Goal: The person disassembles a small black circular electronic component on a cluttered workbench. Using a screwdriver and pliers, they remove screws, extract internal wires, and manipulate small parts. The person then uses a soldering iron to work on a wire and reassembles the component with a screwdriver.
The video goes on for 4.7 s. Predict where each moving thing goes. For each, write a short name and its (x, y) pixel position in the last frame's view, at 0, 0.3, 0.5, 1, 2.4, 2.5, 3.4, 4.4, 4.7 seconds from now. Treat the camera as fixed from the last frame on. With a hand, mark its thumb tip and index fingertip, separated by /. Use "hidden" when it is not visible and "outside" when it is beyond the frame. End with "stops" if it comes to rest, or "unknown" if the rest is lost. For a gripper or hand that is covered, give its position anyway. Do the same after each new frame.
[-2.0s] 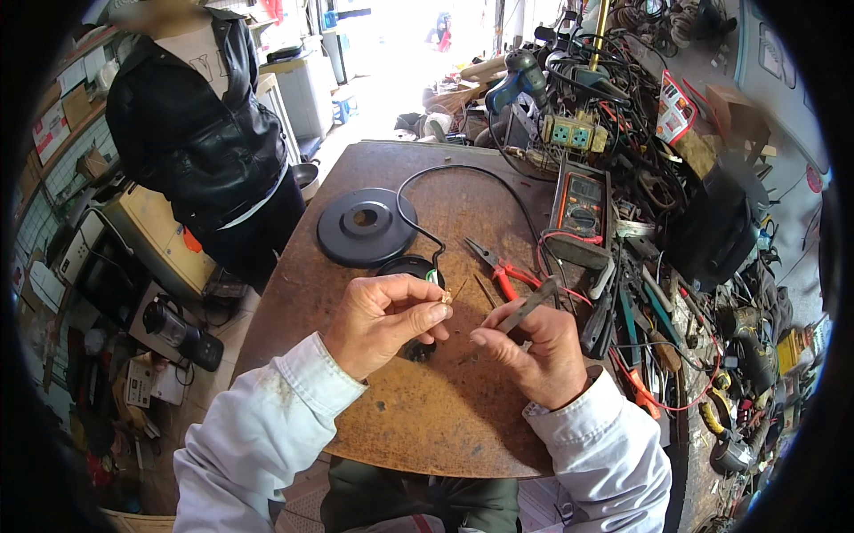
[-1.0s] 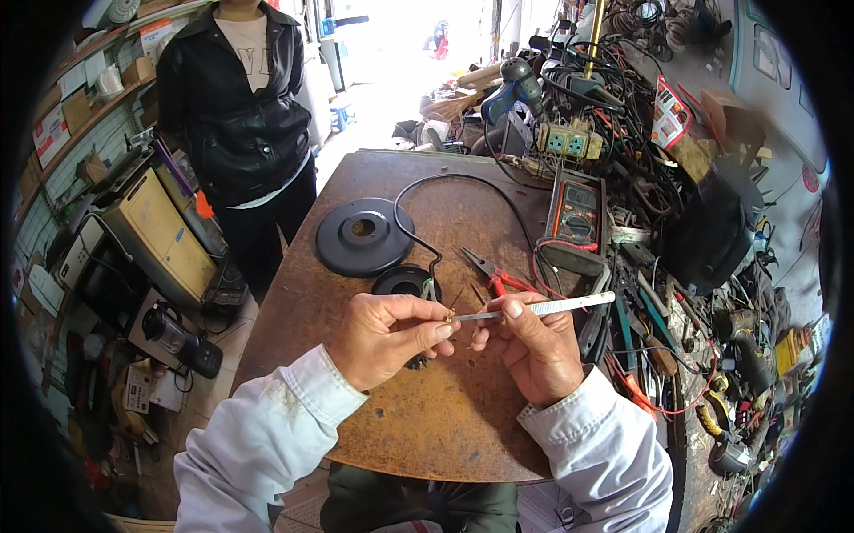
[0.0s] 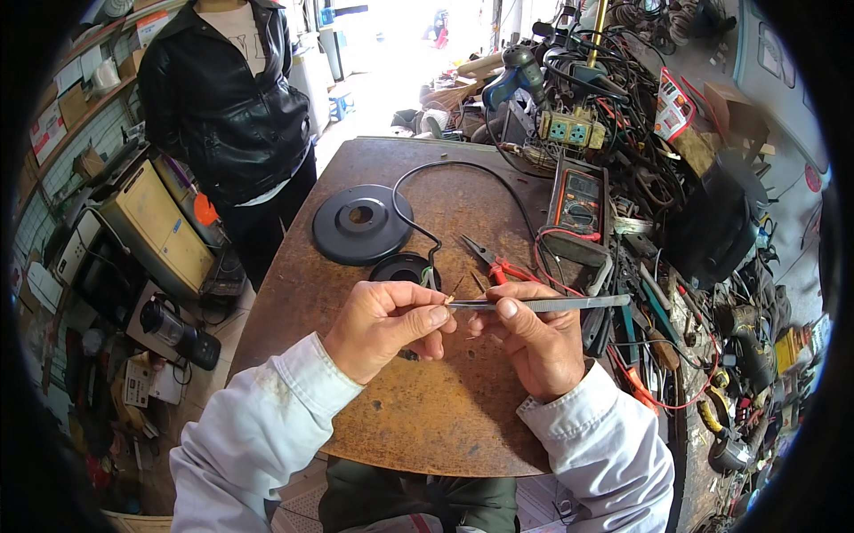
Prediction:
metal tweezers: (540, 305) (543, 327) (522, 343) (512, 386) (467, 320) stops
right hand: (505, 304)/(493, 293) (485, 330)/(484, 303) (477, 343)/(478, 315) (470, 356)/(470, 337) (480, 338)/(479, 305) (481, 337)/(481, 305) (481, 336)/(483, 305) (482, 340)/(485, 311) (483, 344)/(484, 315)

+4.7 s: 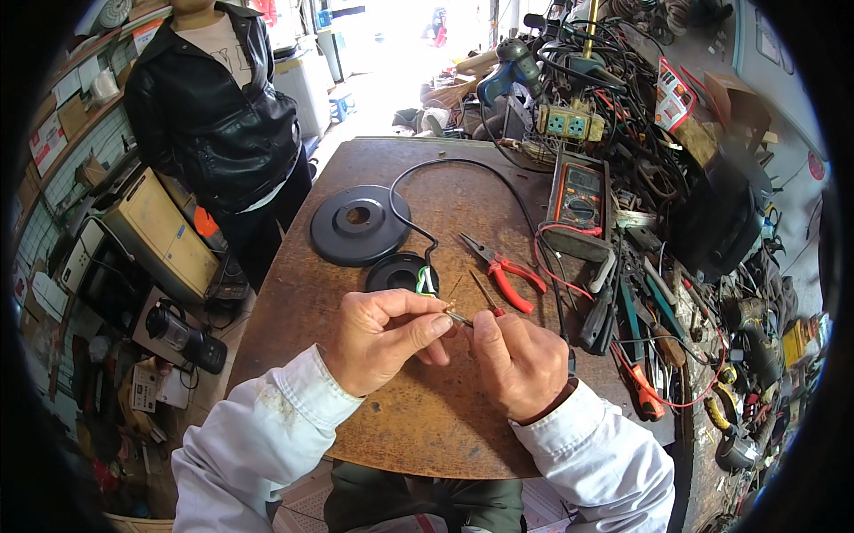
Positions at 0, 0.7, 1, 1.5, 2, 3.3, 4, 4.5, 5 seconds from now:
metal tweezers: (466, 321) (464, 325) (462, 325) (469, 316) (477, 314) hidden (571, 344) stops
small brass contact piece: (450, 308) (453, 308) (453, 309) (438, 296) (440, 300) (439, 315) (451, 324) (454, 327) (461, 323)
left hand: (445, 321)/(447, 313) (444, 325)/(448, 319) (444, 325)/(448, 320) (432, 308)/(437, 300) (438, 316)/(438, 305) (429, 318)/(433, 309) (436, 327)/(444, 317) (437, 330)/(446, 319) (428, 320)/(438, 309)
right hand: (482, 344)/(482, 315) (479, 349)/(481, 321) (477, 350)/(478, 323) (477, 332)/(486, 311) (477, 326)/(493, 304) (521, 298)/(531, 299) (462, 330)/(460, 326) (464, 329)/(459, 333) (471, 321)/(471, 324)

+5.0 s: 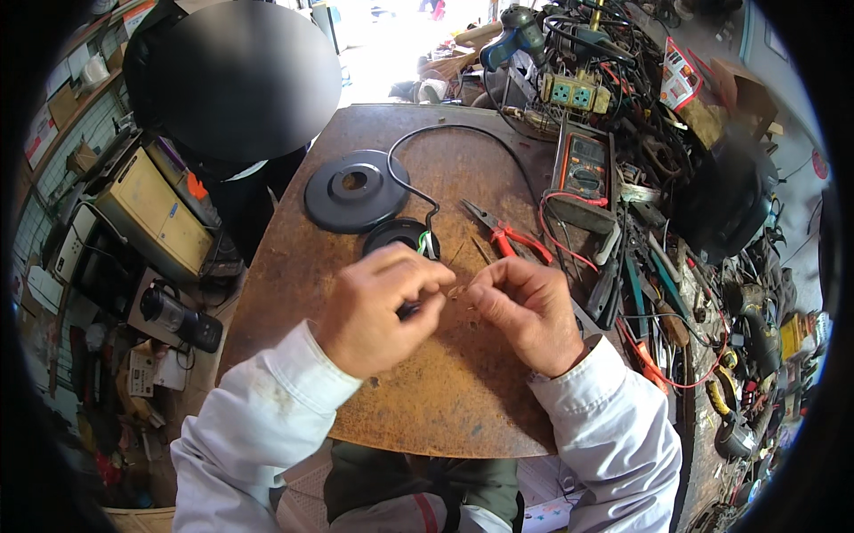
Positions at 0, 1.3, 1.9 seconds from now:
small black round connector: (408, 310) (428, 329) (436, 347)
left hand: (430, 289)/(441, 277) (422, 348)/(443, 315) (449, 315)/(450, 294)
right hand: (475, 290)/(475, 293) (479, 292)/(477, 301) (474, 293)/(470, 311)

